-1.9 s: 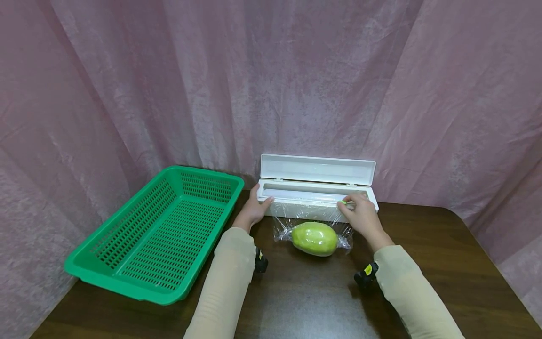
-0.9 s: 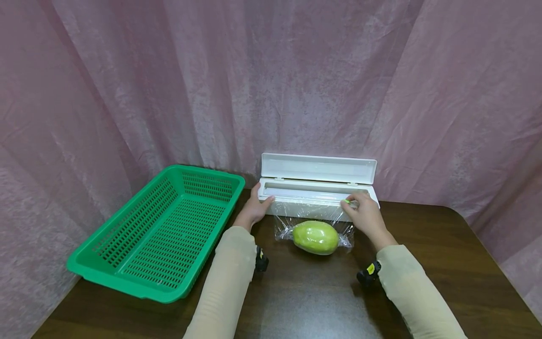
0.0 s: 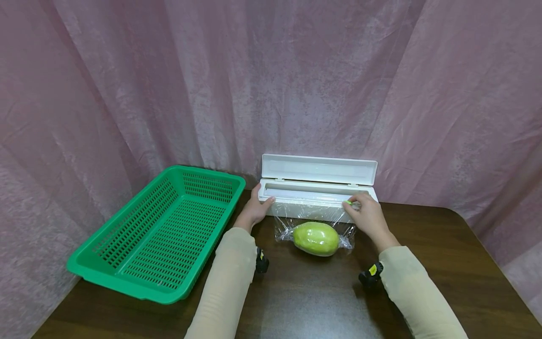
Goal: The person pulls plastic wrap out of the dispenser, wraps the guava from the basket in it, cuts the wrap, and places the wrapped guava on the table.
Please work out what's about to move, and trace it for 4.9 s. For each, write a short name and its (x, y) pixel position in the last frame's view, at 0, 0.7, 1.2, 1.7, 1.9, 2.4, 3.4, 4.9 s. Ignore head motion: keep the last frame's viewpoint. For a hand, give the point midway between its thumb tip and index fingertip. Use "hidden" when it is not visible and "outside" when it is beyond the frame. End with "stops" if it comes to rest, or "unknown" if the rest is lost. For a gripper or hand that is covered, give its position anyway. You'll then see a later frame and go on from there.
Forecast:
small green slide cutter: (350, 202) (356, 204) (357, 204) (357, 203) (357, 203) (361, 203) (362, 203) (368, 203)
right hand: (342, 203) (349, 203) (350, 203) (350, 203) (351, 203) (354, 204) (356, 204) (362, 203)

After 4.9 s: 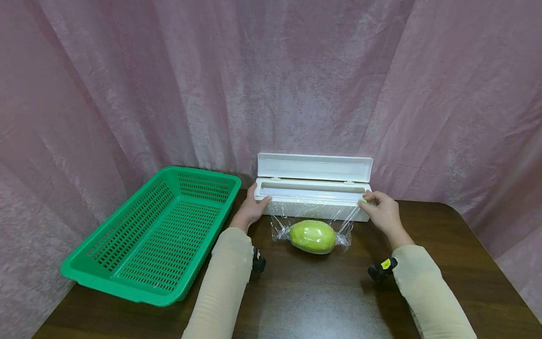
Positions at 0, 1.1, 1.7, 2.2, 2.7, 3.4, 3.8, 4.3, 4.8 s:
right hand: (358, 200) (362, 200) (368, 200) (365, 210) (354, 209) (358, 210) (360, 215) (359, 221) (361, 222)

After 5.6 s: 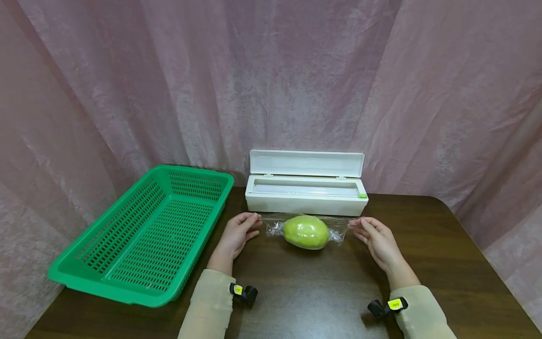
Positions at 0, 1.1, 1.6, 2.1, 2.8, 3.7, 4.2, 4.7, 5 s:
left hand: (257, 215) (256, 220) (256, 219) (256, 215) (295, 220) (307, 229) stops
right hand: (355, 220) (352, 223) (351, 224) (353, 222) (351, 218) (335, 227) (329, 229) stops

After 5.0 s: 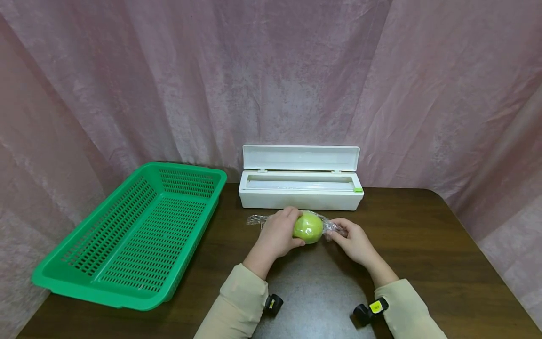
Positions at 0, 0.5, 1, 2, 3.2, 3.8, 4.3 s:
right hand: (324, 229) (331, 222) (322, 227) (321, 231) (329, 219) (328, 220) (321, 223)

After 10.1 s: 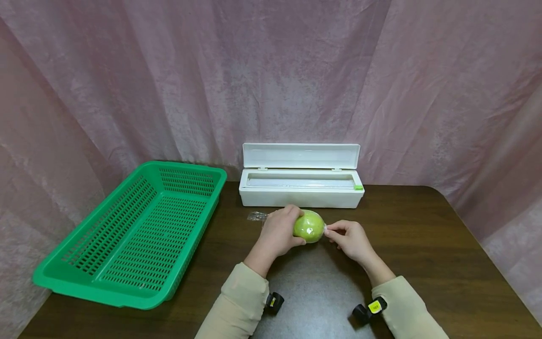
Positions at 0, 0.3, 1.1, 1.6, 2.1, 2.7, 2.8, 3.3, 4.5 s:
left hand: (301, 227) (301, 227) (300, 217) (283, 217) (280, 220) (276, 211) (273, 210) (278, 215) (279, 221)
right hand: (321, 231) (321, 226) (304, 226) (304, 227) unknown

